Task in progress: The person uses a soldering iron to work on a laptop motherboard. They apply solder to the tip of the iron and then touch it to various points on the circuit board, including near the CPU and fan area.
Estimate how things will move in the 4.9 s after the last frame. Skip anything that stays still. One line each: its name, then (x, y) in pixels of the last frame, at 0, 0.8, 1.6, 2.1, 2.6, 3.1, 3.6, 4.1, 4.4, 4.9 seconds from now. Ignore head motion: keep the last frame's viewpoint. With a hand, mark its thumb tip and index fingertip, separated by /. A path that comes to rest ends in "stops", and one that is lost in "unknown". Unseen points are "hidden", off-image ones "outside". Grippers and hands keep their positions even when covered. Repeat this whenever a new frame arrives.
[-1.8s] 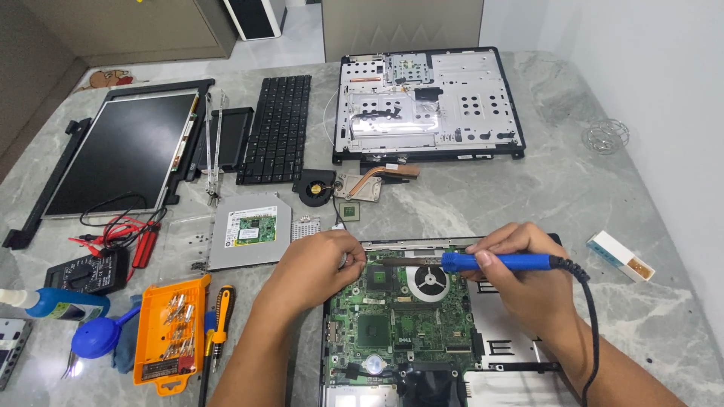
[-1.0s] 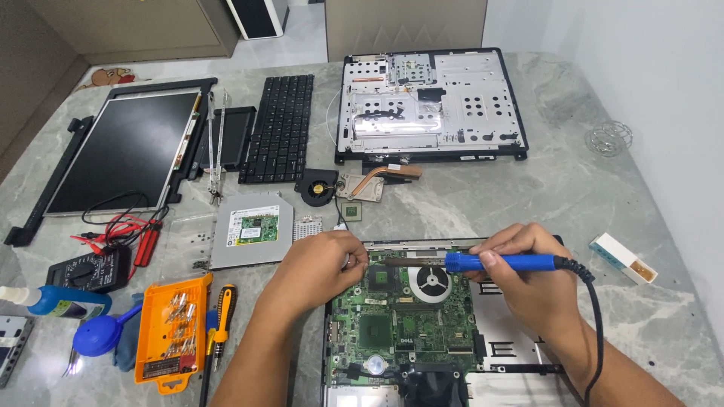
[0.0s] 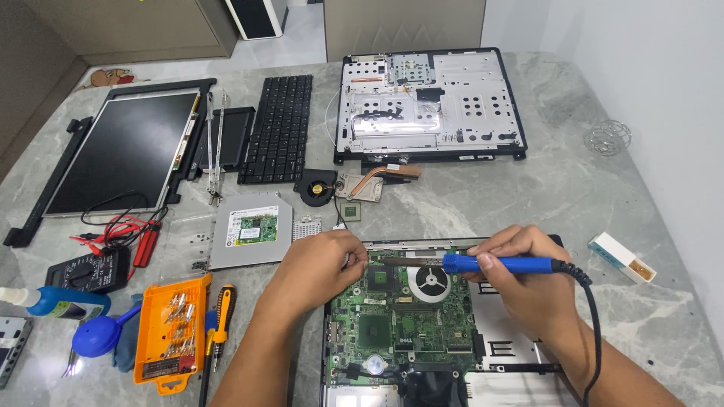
blue soldering iron: (462, 263) (460, 266) (576, 244) outside outside outside outside outside outside outside
small spool of solder wire: (346, 261) (346, 262) (333, 256) stops
right hand: (480, 254)/(490, 260) (478, 259)/(492, 263) (630, 235)/(655, 241) outside outside outside outside outside outside outside

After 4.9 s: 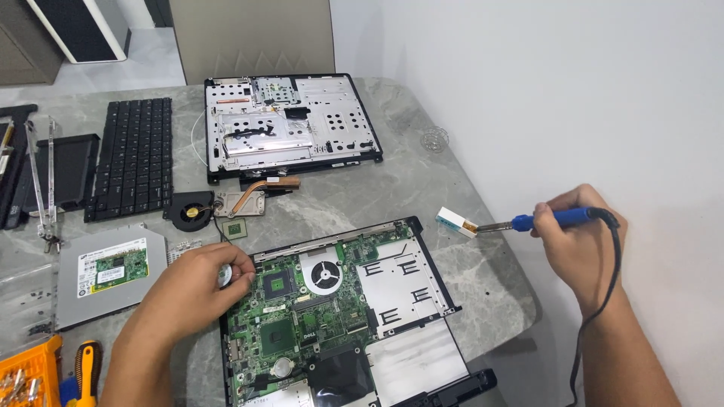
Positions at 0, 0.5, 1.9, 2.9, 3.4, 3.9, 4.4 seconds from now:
blue soldering iron: (526, 223) (512, 203) (563, 214) (584, 204) (555, 211) (406, 244) (394, 277)
small white and blue box of rosin flux: (457, 223) (457, 223) (457, 223) (453, 215) (443, 214) (362, 321) (336, 375)
left hand: (247, 280)/(250, 280) (244, 280)/(248, 281) (253, 261)/(260, 249) (446, 231)/(443, 213) (428, 228)/(430, 212) (340, 317)/(343, 293) (343, 369)/(331, 330)
right hand: (542, 205)/(550, 217) (521, 186)/(530, 195) (615, 213)/(616, 225) (600, 231)/(594, 224) (544, 247)/(537, 247) (382, 320)/(382, 290) (374, 362)/(374, 328)

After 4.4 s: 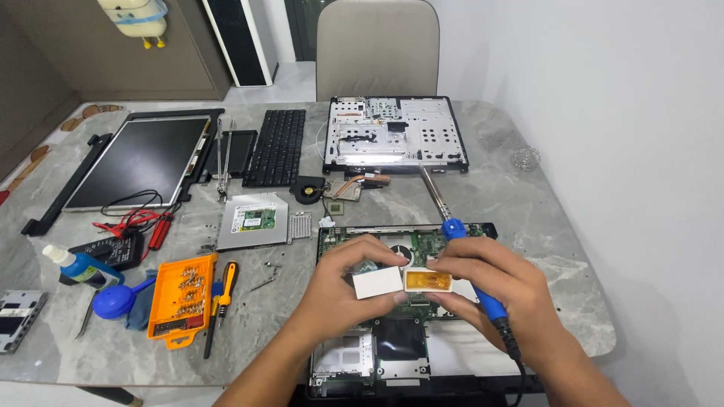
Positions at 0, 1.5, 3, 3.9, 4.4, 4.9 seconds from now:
blue soldering iron: (456, 233) (511, 305) (519, 313) (511, 315) (530, 308) (653, 317)
small white and blue box of rosin flux: (402, 280) (361, 281) (365, 281) (368, 284) (369, 281) (432, 200)
left hand: (406, 295)/(402, 265) (371, 287)/(363, 266) (376, 287)/(367, 265) (380, 291)/(371, 270) (380, 289)/(372, 265) (441, 212)/(439, 199)
right hand: (431, 294)/(434, 266) (572, 321)/(596, 319) (584, 330)/(606, 332) (571, 330)/(595, 334) (598, 314)/(614, 325) outside/(722, 360)

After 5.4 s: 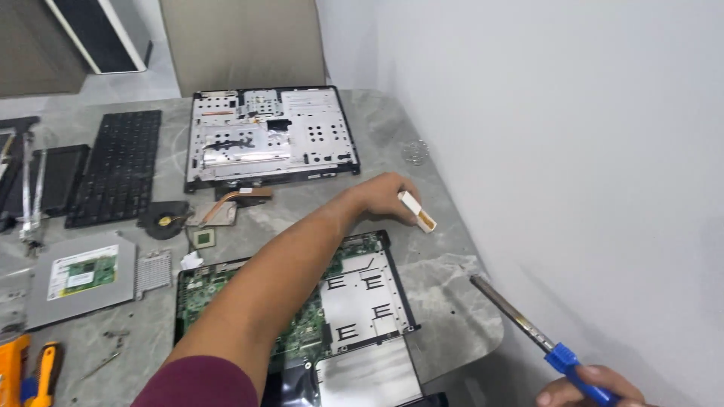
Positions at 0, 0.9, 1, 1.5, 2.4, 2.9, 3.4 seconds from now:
blue soldering iron: (559, 356) (513, 303) (496, 287) (374, 261) (342, 244) (316, 260) (313, 261)
small spool of solder wire: hidden (290, 215) (257, 240) (230, 255) (186, 280) (189, 280) (192, 277)
left hand: (414, 222)/(418, 209) (311, 219)/(306, 217) (283, 245)/(279, 245) (193, 280)/(203, 273) (198, 289)/(201, 246) (204, 291)/(198, 243) (207, 289)/(201, 244)
right hand: (603, 405)/(583, 367) (581, 332)/(588, 337) (560, 313)/(564, 312) (421, 266)/(432, 264) (375, 227)/(379, 234) (342, 238)/(353, 244) (340, 238)/(346, 245)

